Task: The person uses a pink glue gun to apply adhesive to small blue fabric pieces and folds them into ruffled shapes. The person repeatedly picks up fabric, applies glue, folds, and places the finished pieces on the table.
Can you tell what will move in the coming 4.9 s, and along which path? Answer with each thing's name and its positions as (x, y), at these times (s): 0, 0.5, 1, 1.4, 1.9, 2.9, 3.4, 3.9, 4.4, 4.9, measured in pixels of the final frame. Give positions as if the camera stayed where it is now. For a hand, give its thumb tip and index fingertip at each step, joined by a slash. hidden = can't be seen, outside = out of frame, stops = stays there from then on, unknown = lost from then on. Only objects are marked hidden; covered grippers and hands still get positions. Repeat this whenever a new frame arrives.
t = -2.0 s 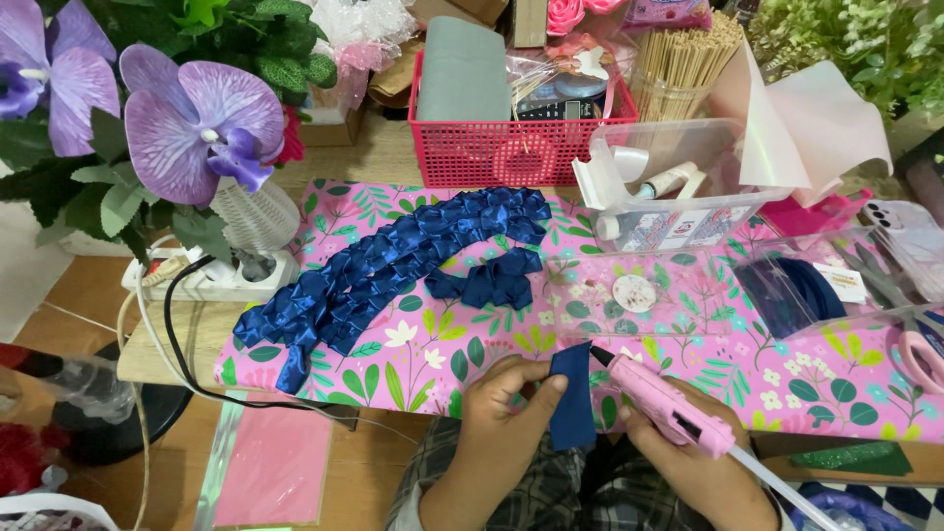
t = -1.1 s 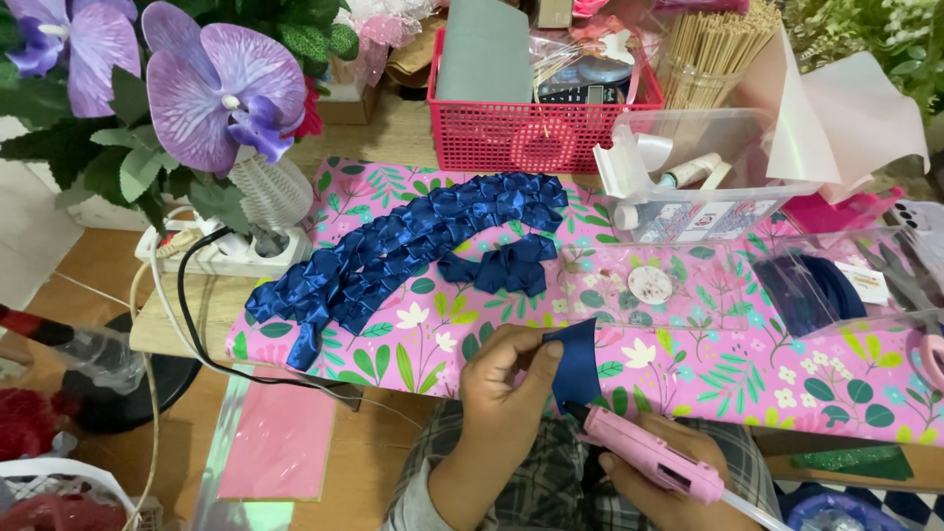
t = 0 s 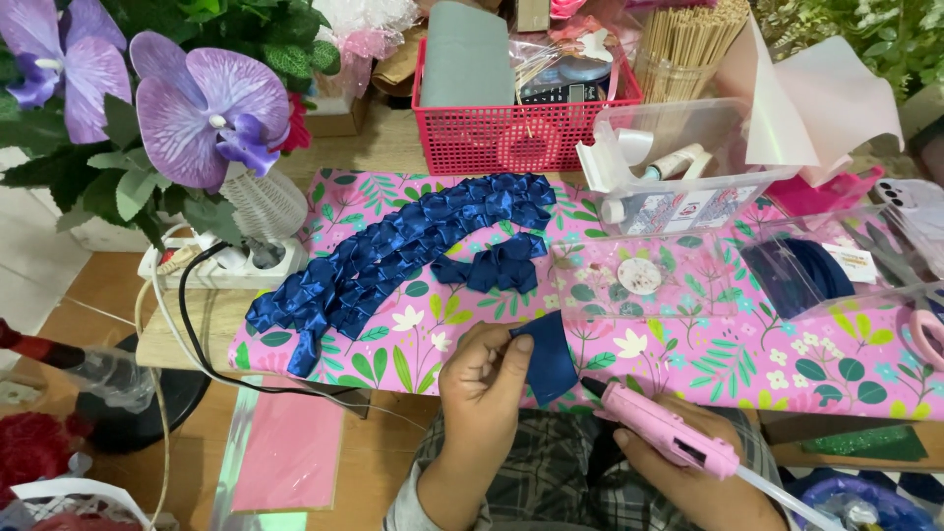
pink glue gun: (661, 425) (654, 430) (668, 377) (657, 278) stops
blue satin fabric piece: (547, 357) (553, 365) (548, 365) (545, 361) (599, 383) (641, 433) (644, 430) (650, 426) (631, 423) (641, 409)
left hand: (523, 341)/(527, 345) (536, 348)/(538, 337) (524, 350)/(528, 344) (523, 344)/(523, 352) (579, 357)/(580, 366) (635, 405)/(642, 384) (643, 416)/(652, 397) (641, 421)/(643, 406) (628, 408)/(635, 393) (637, 414)/(641, 400)
right hand: (621, 443)/(609, 396) (621, 432)/(612, 406) (648, 407)/(671, 371) (664, 314)/(686, 325) (693, 339)/(684, 314) (662, 416)/(658, 390) (716, 399)/(699, 363) (674, 404)/(669, 384) (671, 403)/(651, 390) (682, 409)/(667, 365)

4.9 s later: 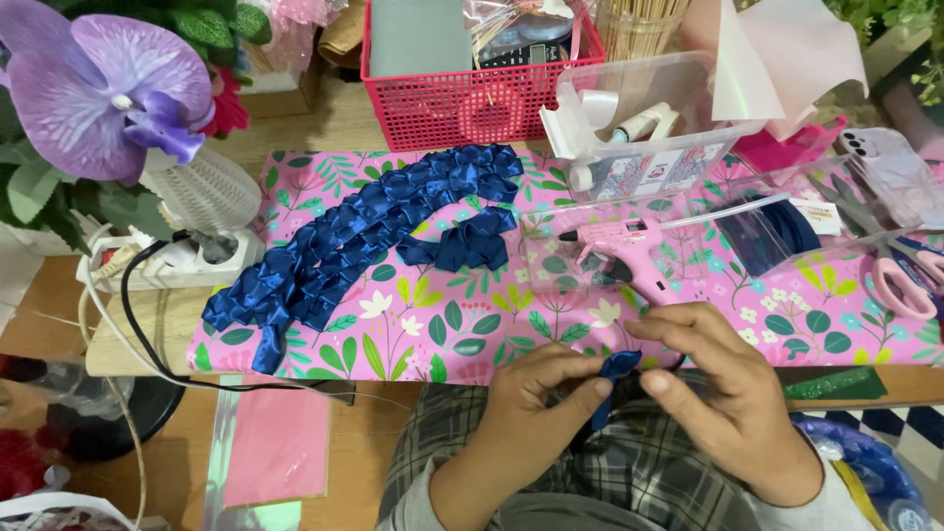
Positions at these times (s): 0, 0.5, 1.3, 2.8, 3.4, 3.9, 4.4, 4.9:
blue satin fabric piece: (612, 378) (591, 403) (585, 393) (593, 382) (579, 379) (578, 379) (578, 378) (570, 372)
left hand: (608, 383)/(612, 368) (608, 407)/(603, 384) (569, 384)/(572, 386) (590, 395)/(586, 397) (554, 363)/(562, 380) (552, 360)/(559, 379) (554, 369)/(564, 375) (544, 363)/(555, 372)
right hand: (651, 375)/(636, 331) (613, 399)/(609, 392) (691, 351)/(622, 335) (595, 397)/(589, 404) (626, 382)/(588, 376) (608, 421)/(583, 406) (613, 417)/(577, 384) (615, 412)/(583, 409)

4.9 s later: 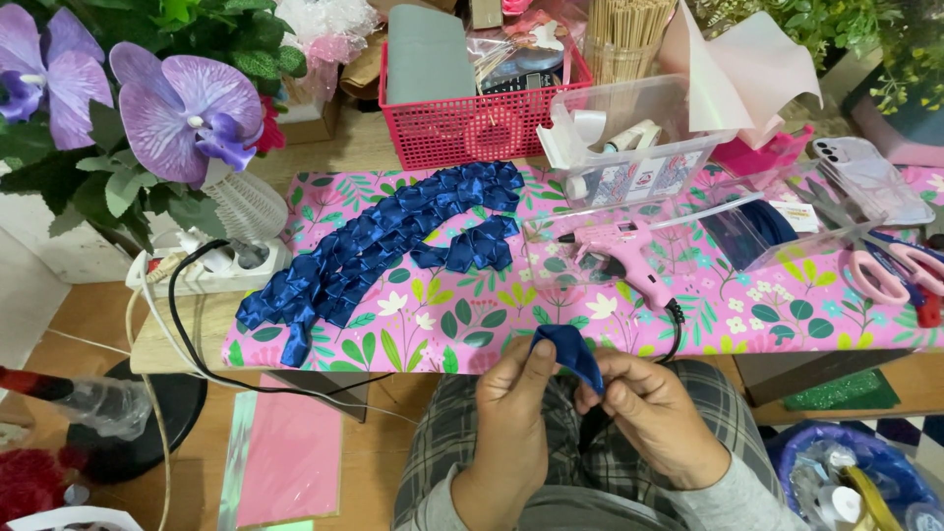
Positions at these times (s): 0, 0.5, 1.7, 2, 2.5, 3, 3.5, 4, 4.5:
blue satin fabric piece: (571, 354) (581, 359) (596, 358) (595, 354) (458, 247) (435, 253) stops
blue satin fabric piece: hidden hidden hidden hidden hidden hidden (770, 213) (724, 310) (585, 346)
left hand: (548, 347)/(558, 355) (558, 354)/(569, 368) (570, 361)/(582, 365) (575, 362)/(574, 348) (465, 261)/(464, 244) (432, 248)/(424, 230) (427, 242)/(424, 232) (458, 285)/(466, 279) (567, 329)/(558, 349)
right hand: (612, 386)/(584, 389) (618, 396)/(589, 362) (648, 364)/(594, 337) (609, 362)/(610, 377) (691, 311)/(682, 285) (756, 223)/(762, 206) (782, 210)/(792, 184) (743, 302)/(758, 268) (640, 322)/(641, 282)

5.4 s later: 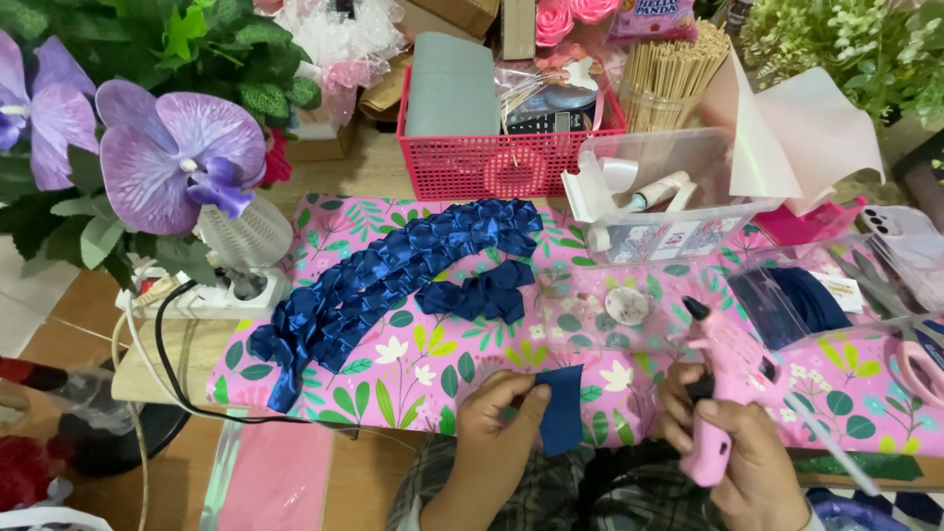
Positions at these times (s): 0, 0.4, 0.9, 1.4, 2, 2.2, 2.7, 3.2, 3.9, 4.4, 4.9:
pink glue gun: (730, 369) (704, 457) (678, 505) (676, 504) (683, 505) (696, 511) (695, 505) (703, 477) outside outside outside
blue satin fabric piece: (561, 409) (581, 435) (591, 465) (602, 469) (592, 481) (588, 482) (585, 479) (572, 461) (559, 431) stops
left hand: (542, 388)/(544, 398) (567, 411)/(569, 424) (580, 442)/(572, 468) (587, 449)/(582, 465) (582, 454)/(578, 470) (580, 454)/(580, 464) (577, 454)/(578, 464) (555, 433)/(555, 450) (536, 416)/(533, 431) stops
right hand: (702, 408)/(685, 382) (642, 466)/(631, 436) (619, 507)/(630, 448) (617, 497)/(613, 451) (624, 497)/(620, 454) (634, 499)/(623, 450) (636, 487)/(633, 454) (646, 472)/(649, 429) (590, 529)/outside outside outside

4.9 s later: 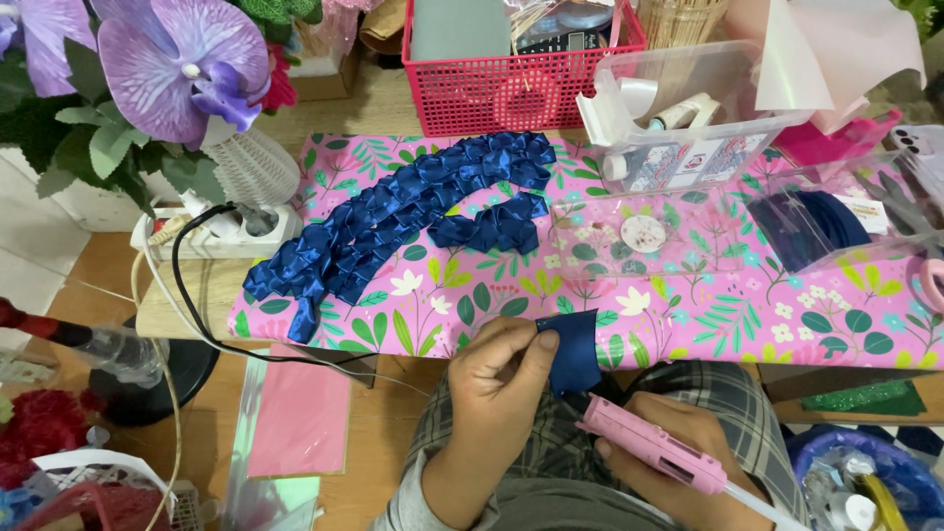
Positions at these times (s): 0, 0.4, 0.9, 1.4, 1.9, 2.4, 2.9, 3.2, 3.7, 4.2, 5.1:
pink glue gun: (646, 444) (648, 437) (667, 429) (659, 426) (710, 302) (648, 224) (651, 237) stops
blue satin fabric piece: (571, 351) (569, 351) (559, 350) (554, 358) (541, 353) (555, 344) (615, 373) (618, 384) (611, 392) (615, 392) (621, 414)
left hand: (550, 337)/(549, 350) (548, 336)/(547, 349) (540, 333)/(535, 350) (537, 341)/(535, 356) (518, 334)/(512, 359) (536, 324)/(534, 350) (599, 349)/(595, 360) (607, 361)/(617, 360) (609, 372)/(616, 354) (612, 377)/(614, 365) (615, 400)/(624, 389)
right hand: (597, 447)/(608, 445) (602, 439)/(637, 447) (615, 425)/(618, 415) (612, 426)/(618, 422) (689, 347)/(710, 326) (653, 253)/(702, 203) (652, 358)/(649, 318) (648, 361)/(647, 351) (640, 375)/(630, 347) (683, 363)/(675, 348) (659, 386)/(638, 378)

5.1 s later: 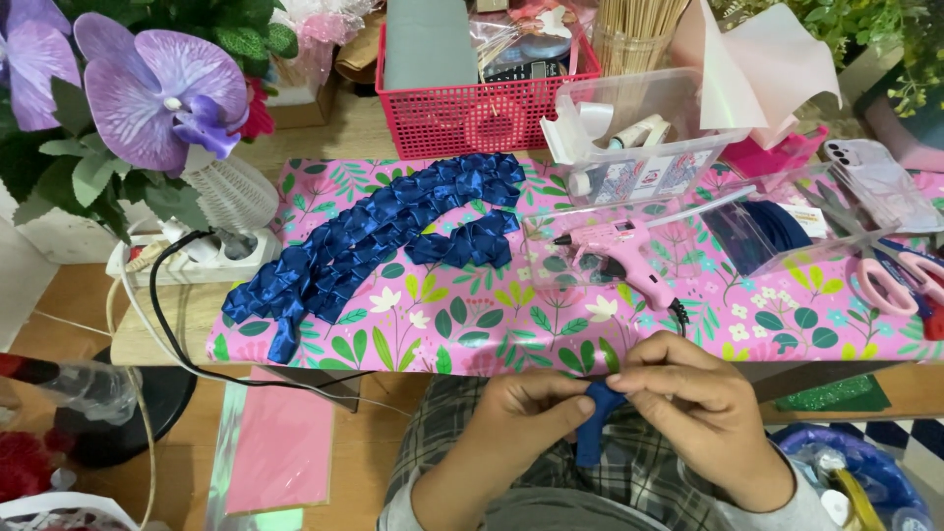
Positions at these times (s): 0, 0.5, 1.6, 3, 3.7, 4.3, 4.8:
blue satin fabric piece: (596, 417) (590, 412) (607, 395) (590, 392) (592, 397) (602, 407) (590, 372)
left hand: (590, 405)/(599, 395) (584, 399)/(596, 386) (600, 410)/(605, 399) (570, 379)/(573, 386) (585, 397)/(588, 396) (595, 407)/(590, 419) (578, 374)/(569, 402)
right hand: (629, 388)/(609, 381) (623, 388)/(597, 374) (608, 390)/(601, 384) (621, 396)/(603, 378) (609, 420)/(585, 408) (601, 416)/(619, 430) (633, 436)/(609, 397)

